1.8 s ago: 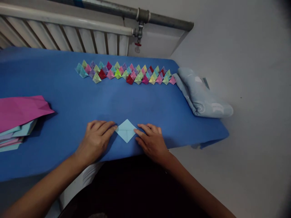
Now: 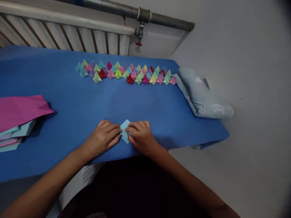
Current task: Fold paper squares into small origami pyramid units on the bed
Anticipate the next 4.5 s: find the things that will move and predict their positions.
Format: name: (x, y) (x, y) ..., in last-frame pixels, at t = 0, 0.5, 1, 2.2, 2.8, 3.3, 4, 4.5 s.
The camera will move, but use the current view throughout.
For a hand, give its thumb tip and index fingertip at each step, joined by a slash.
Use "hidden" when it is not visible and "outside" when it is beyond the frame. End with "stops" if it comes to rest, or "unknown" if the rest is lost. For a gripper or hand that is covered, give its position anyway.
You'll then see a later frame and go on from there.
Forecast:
light blue folded origami paper: (126, 131) (126, 131) (126, 131) (125, 131) (127, 131) (127, 132) (131, 120) (134, 127)
left hand: (120, 134)/(123, 131) (118, 131)/(120, 129) (119, 128)/(118, 129) (114, 127)/(114, 129) (118, 135)/(125, 131) (124, 125)/(133, 123) (128, 123)/(120, 124) (132, 128)/(129, 127)
right hand: (129, 133)/(125, 131) (128, 130)/(126, 131) (127, 127)/(128, 131) (127, 127)/(124, 123) (128, 128)/(125, 122) (148, 125)/(144, 120) (142, 125)/(139, 122) (133, 128)/(130, 127)

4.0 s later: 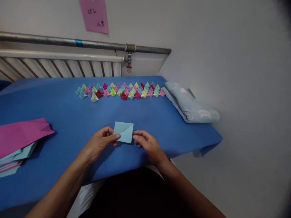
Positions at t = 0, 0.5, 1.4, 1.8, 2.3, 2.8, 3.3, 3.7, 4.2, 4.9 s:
light blue folded origami paper: (124, 132) (127, 138) (125, 145) (125, 141) stops
left hand: (121, 135)/(114, 137) (125, 140)/(122, 139) (119, 149)/(122, 146) (119, 147)/(121, 145) (118, 142)/(119, 146) (119, 141)/(117, 145) (120, 141)/(117, 145) (120, 141)/(117, 142) (119, 143)/(124, 141) (120, 144)/(124, 140)
right hand: (134, 136)/(132, 134) (126, 139)/(124, 139) (130, 149)/(127, 145) (131, 144)/(130, 145) (130, 140)/(132, 143) stops

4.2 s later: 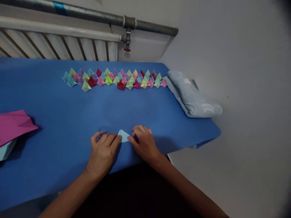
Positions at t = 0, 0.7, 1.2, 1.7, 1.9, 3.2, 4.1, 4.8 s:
left hand: (116, 140)/(122, 137) (118, 141)/(122, 137) (118, 141)/(123, 137) (118, 142)/(123, 137) (119, 142)/(123, 137) (114, 148)/(121, 140) (106, 151)/(109, 142) (120, 150)/(122, 140)
right hand: (130, 136)/(133, 138) (130, 136)/(132, 138) (130, 136)/(133, 138) (130, 136)/(135, 135) (125, 136)/(130, 132) (127, 139)/(118, 134) (128, 139)/(118, 134) (127, 141)/(119, 135)

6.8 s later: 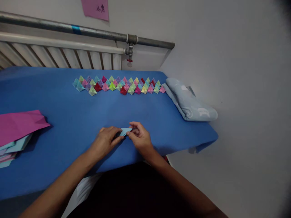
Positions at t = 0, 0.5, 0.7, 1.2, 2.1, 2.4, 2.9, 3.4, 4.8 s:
light blue folded origami paper: (125, 131) (124, 130) (124, 130) (124, 130) (123, 129) (123, 129) (123, 129) (123, 129) (118, 129)
left hand: (123, 136)/(123, 133) (122, 134)/(122, 132) (121, 134)/(122, 131) (120, 134)/(122, 131) (120, 134)/(122, 132) (120, 133)/(122, 132) (120, 133)/(122, 132) (120, 132)/(122, 132) (117, 129)/(117, 133)
right hand: (127, 132)/(128, 124) (125, 132)/(126, 124) (124, 132)/(125, 124) (123, 132)/(124, 123) (122, 132)/(123, 122) (121, 131)/(122, 122) (121, 132)/(122, 122) (122, 132)/(122, 122) (127, 126)/(126, 122)

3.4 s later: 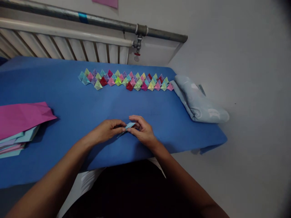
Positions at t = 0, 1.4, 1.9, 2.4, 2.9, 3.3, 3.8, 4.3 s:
light blue folded origami paper: (129, 127) (124, 126) (122, 137) (123, 126) (124, 122) (123, 123) (128, 125) (127, 125)
left hand: (126, 129)/(127, 129) (124, 126)/(123, 130) (130, 134)/(129, 134) (120, 127)/(122, 128) (122, 124)/(124, 119) (120, 122)/(123, 117) (123, 126)/(122, 119) (121, 125)/(120, 124)
right hand: (128, 129)/(128, 119) (134, 123)/(133, 119) (129, 133)/(126, 129) (124, 139)/(122, 134) (130, 125)/(124, 120) (130, 124)/(124, 121) (138, 126)/(129, 121) (135, 126)/(127, 121)

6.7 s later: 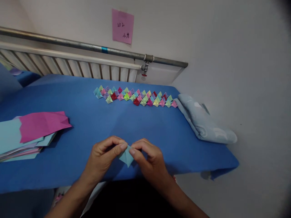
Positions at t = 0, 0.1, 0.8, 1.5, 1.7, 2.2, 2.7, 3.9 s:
light blue folded origami paper: (127, 156) (128, 155) (129, 142) (126, 146) (128, 147) (127, 148) (127, 149) (127, 145)
left hand: (125, 145)/(125, 148) (126, 143)/(125, 147) (130, 138)/(126, 143) (130, 139)/(123, 146) (131, 141)/(127, 147) (132, 150)/(129, 154) (131, 152)/(129, 156) (130, 147)/(128, 150)
right hand: (131, 149)/(130, 156) (131, 146)/(131, 154) (128, 147)/(129, 153) (131, 144)/(132, 150) (131, 144)/(134, 149) (132, 144)/(134, 150) (132, 145)/(134, 152) (133, 140)/(133, 147)

